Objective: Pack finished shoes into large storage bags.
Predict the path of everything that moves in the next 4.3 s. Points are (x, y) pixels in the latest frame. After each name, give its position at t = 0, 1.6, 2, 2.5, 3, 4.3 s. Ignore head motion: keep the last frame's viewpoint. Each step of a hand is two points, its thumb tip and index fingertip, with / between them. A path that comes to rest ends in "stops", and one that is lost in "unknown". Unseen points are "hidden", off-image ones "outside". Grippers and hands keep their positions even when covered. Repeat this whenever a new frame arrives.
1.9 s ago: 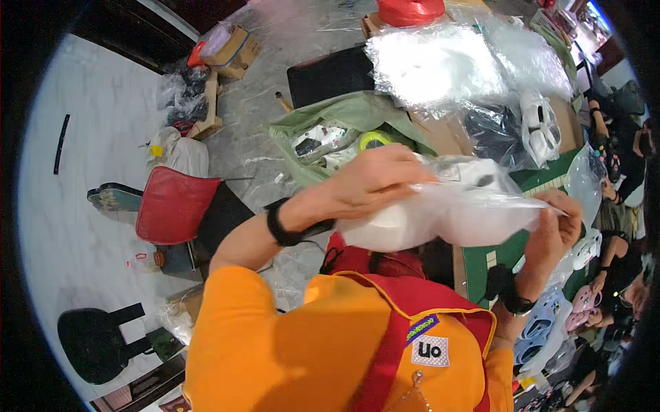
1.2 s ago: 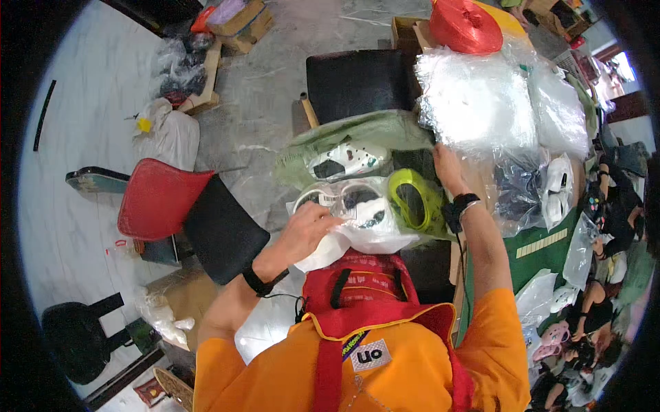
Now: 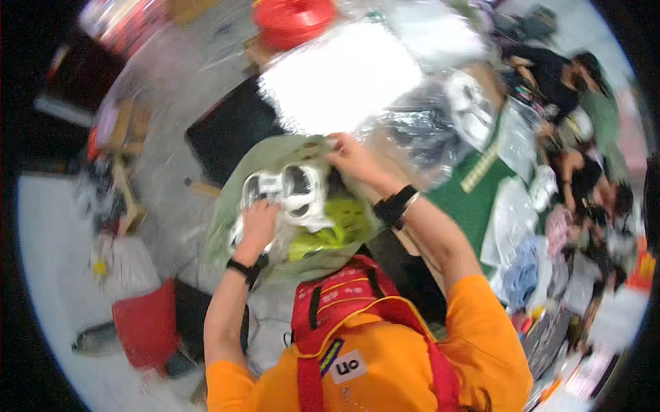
bagged pair of white clogs with charms: (469, 108) (469, 106) (526, 122) (538, 249) (525, 277) (526, 262)
large green woven sack: (294, 211) hidden hidden (292, 196) stops
left hand: (270, 219)/(279, 208) (458, 129)/(456, 131) (540, 96)/(536, 102) (536, 242)/(530, 247) (515, 272)/(523, 258) (519, 227)/(520, 218)
right hand: (330, 154)/(332, 140) (461, 298)/(461, 294) (475, 290)/(473, 287) (524, 263)/(541, 251) (522, 284)/(522, 280) (533, 278)/(530, 279)

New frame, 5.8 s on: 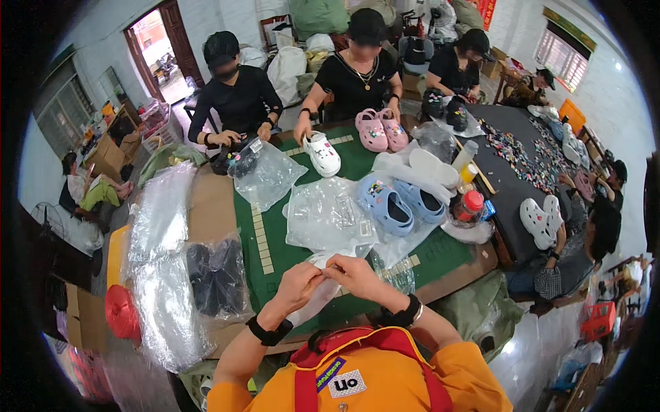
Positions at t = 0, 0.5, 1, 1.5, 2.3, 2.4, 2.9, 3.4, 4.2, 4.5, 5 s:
bagged pair of white clogs with charms: (318, 286) (326, 292) (355, 283) (335, 289) outside outside outside outside outside outside outside
large green woven sack: (206, 383) (206, 383) (206, 383) (206, 383) (206, 383) (206, 383) (243, 394) (245, 396) (240, 407) (241, 403) (244, 403)
left hand: (324, 277)/(320, 276) (320, 294)/(317, 290) (335, 294)/(333, 292) (313, 300)/(309, 301) outside/(255, 402) outside outside outside (247, 402)/(236, 401) (258, 403)/(248, 393) outside
right hand: (328, 271)/(331, 268) (335, 281)/(340, 279) (349, 289)/(349, 283) (336, 288)/(337, 282) (258, 411)/(251, 408) (227, 407)/(223, 404) (263, 376)/(261, 348) (279, 365)/(274, 360) (286, 378)/(278, 376) (281, 368)/(274, 365) (284, 368)/(274, 361)

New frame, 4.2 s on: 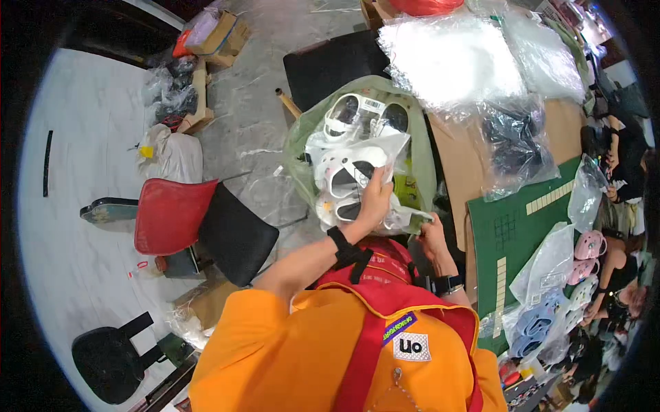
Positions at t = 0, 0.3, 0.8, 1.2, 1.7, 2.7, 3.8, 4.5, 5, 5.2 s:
bagged pair of white clogs with charms: (353, 185) (372, 190) (373, 168) (394, 166) (397, 167) (384, 176) (354, 225) stops
large green woven sack: (361, 157) (365, 157) (367, 160) (366, 157) (373, 161) (370, 155) (356, 186) (364, 206) stops
left hand: (388, 181)/(386, 164) (404, 208)/(414, 193) (344, 150)/(335, 138) (396, 131)/(379, 118) (411, 159)/(423, 127) (399, 149)/(405, 131) (261, 188)/(261, 180) (277, 200)/(274, 190) (272, 180)/(268, 171) (338, 177)/(343, 172)
right hand: (421, 226)/(422, 216) (434, 221)/(435, 211) (433, 224)/(438, 209) (428, 210)/(435, 196) (433, 212)/(436, 201) (438, 187)/(426, 190) (438, 245)/(428, 246) (441, 221)/(451, 197) (444, 193)/(448, 184) (440, 192)/(446, 188)

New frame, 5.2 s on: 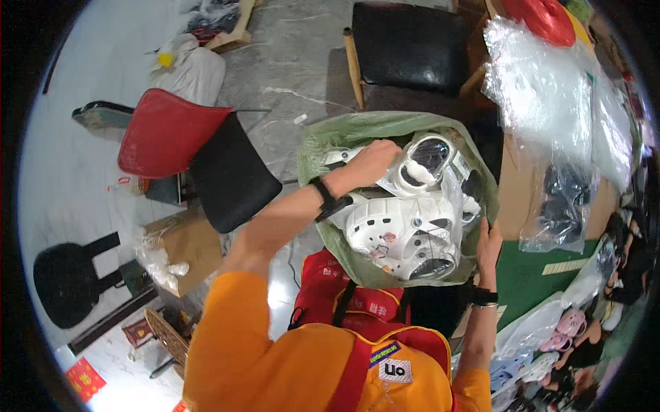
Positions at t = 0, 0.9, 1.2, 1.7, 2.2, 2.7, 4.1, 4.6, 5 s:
bagged pair of white clogs: (438, 168) (438, 168) (438, 168) (438, 168) (445, 179) (401, 184) (269, 271) (252, 320) (234, 370)
bagged pair of white clogs with charms: (404, 235) (404, 235) (404, 235) (404, 235) (401, 246) (339, 279) (306, 354) (275, 378) (269, 409)
large green woven sack: (400, 199) (395, 203) (391, 202) (405, 199) (411, 207) (373, 219) (314, 290) (274, 331) (260, 374)
left hand: (391, 159)/(398, 154) (309, 188)/(311, 169) (306, 169)/(320, 142) (314, 154)/(308, 125) (324, 188)/(334, 178) (276, 182)/(285, 171) (230, 265)/(226, 253) (226, 323)/(220, 316) (253, 385)/(248, 382)
right hand: (485, 220)/(490, 217) (497, 228)/(498, 222) (496, 227)/(496, 224) (491, 233)/(495, 227) (488, 234)/(490, 231) (494, 255)/(485, 243) (390, 302)/(383, 281) (329, 339)/(330, 318) (269, 366)/(274, 354)

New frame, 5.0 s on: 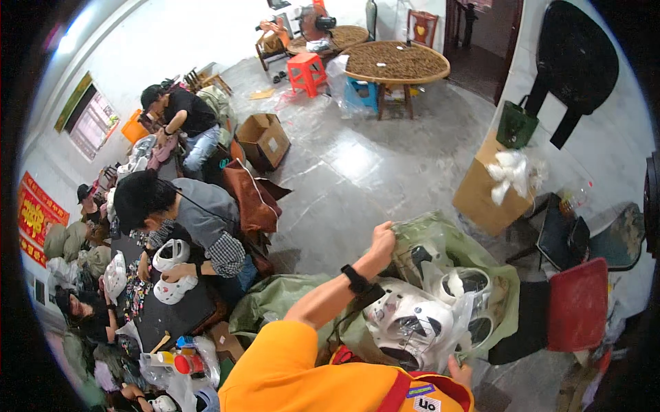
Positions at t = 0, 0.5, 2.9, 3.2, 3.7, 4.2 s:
bagged pair of white clogs: (470, 296) (427, 207) (290, 38) (275, 41) (246, 43) (224, 55)
bagged pair of white clogs with charms: (412, 325) (420, 256) (305, 44) (287, 41) (257, 44) (235, 51)
large green woven sack: (428, 297) (417, 230) (298, 42) (280, 42) (251, 45) (231, 55)
left hand: (397, 232)/(405, 229) (340, 213)/(345, 203) (278, 57)/(278, 54) (269, 61)/(267, 58) (239, 62)/(238, 60) (224, 67)/(222, 66)
right hand: (451, 355)/(449, 354) (474, 258)/(471, 261) (325, 27)/(325, 29) (299, 27)/(298, 28) (268, 27)/(269, 29) (240, 43)/(240, 44)

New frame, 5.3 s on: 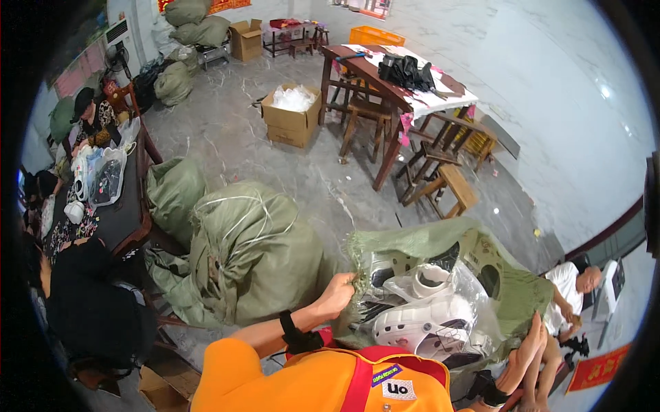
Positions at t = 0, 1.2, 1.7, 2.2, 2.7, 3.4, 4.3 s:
bagged pair of white clogs: (435, 278) (296, 120) (230, 151) (231, 163) (231, 163) hidden hidden
bagged pair of white clogs with charms: (428, 325) (353, 105) (256, 123) (260, 132) (260, 132) hidden hidden
large green woven sack: (441, 294) (341, 80) (252, 125) (252, 138) (250, 213) stops
left hand: (356, 293)/(373, 285) (340, 212)/(332, 198) (306, 161)/(304, 162) (292, 169)/(292, 175) (400, 273)/(398, 273) (450, 291)/(445, 291) outside
right hand: (540, 312)/(534, 307) (309, 57)/(308, 64) (227, 132)/(229, 131) (211, 159)/(210, 159) (306, 228)/(297, 231) (372, 293)/(366, 296) (302, 408)/(301, 405)

